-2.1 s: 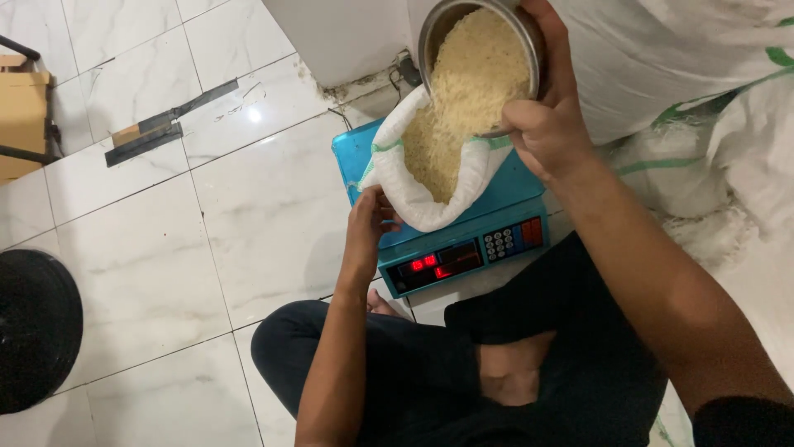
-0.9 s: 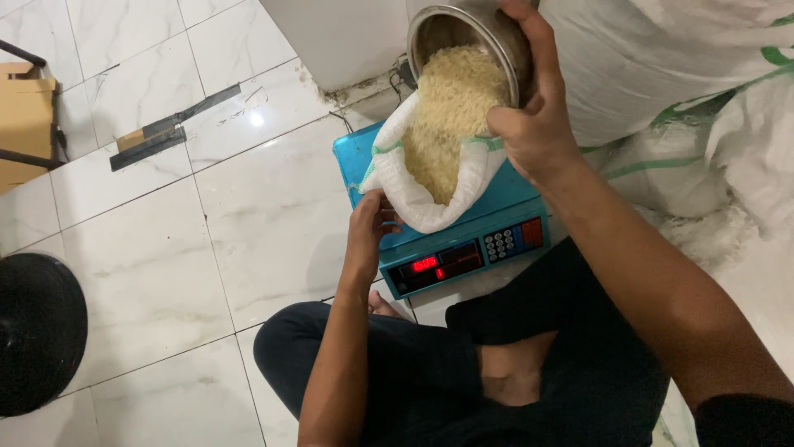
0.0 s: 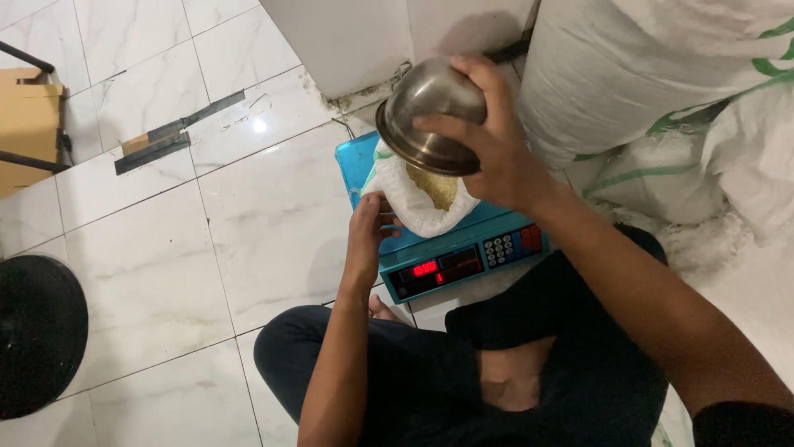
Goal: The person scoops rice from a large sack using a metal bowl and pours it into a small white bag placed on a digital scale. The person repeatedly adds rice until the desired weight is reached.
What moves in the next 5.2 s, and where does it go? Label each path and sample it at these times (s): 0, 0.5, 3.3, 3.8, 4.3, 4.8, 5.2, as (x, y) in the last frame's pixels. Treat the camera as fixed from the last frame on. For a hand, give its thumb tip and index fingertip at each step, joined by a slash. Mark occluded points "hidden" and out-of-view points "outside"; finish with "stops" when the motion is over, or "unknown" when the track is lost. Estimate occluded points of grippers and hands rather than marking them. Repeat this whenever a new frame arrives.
metal bowl: (434, 117) (483, 97) hidden (659, 41) (528, 90) (519, 87) (517, 84)
small white rice bag: (428, 189) (437, 175) (447, 169) (448, 171) (442, 177) stops
left hand: (374, 196)/(393, 194) (399, 146)/(380, 147) (349, 179)/(358, 183) (408, 194)/(389, 187) (400, 196)/(403, 185) stops
right hand: (451, 145)/(426, 115) (510, 135)/(496, 122) unknown

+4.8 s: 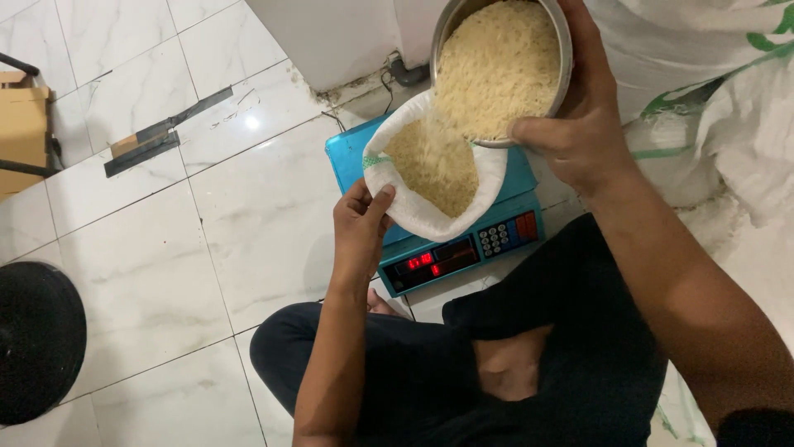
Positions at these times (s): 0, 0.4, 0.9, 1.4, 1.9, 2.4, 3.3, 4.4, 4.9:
metal bowl: (502, 67) (501, 64) (500, 62) (498, 64) (497, 66) (489, 73) (489, 67) (526, 61) (514, 68)
left hand: (391, 187)/(393, 175) (390, 187)/(393, 177) (383, 183)/(389, 178) (372, 182)/(378, 176) (376, 183)/(382, 177) (375, 183)/(382, 176) (375, 184)/(383, 178) (378, 181)/(386, 174) (383, 183)/(389, 175)
right hand: (508, 126)/(550, 1) (508, 123)/outside (507, 122)/outside (503, 127)/outside (501, 127)/(535, 3) (495, 134)/(522, 14) (494, 128)/(525, 9) (562, 100)/(524, 35) unknown

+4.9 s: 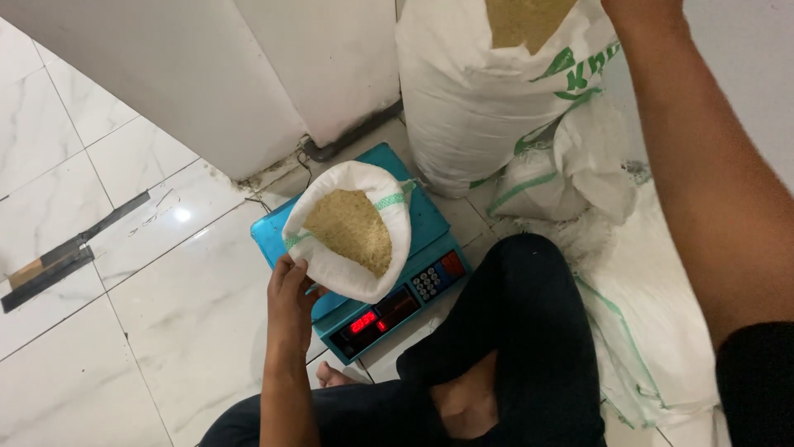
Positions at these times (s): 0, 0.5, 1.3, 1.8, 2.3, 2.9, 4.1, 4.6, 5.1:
metal bowl: (387, 148) (380, 154) (349, 220) (375, 173) (378, 154) (362, 172) (395, 176) (457, 99) outside
small white rice bag: (349, 230) (345, 243) (325, 241) (335, 238) (338, 234) (336, 235) (338, 234) (347, 231) (347, 231)
left hand: (301, 261)/(309, 250) (309, 262)/(321, 259) (310, 262)/(325, 260) (306, 260)/(317, 254) (282, 262)/(292, 251) (283, 262)/(292, 253) (284, 262)/(292, 251) (279, 261)/(291, 247) (305, 256)/(304, 244)

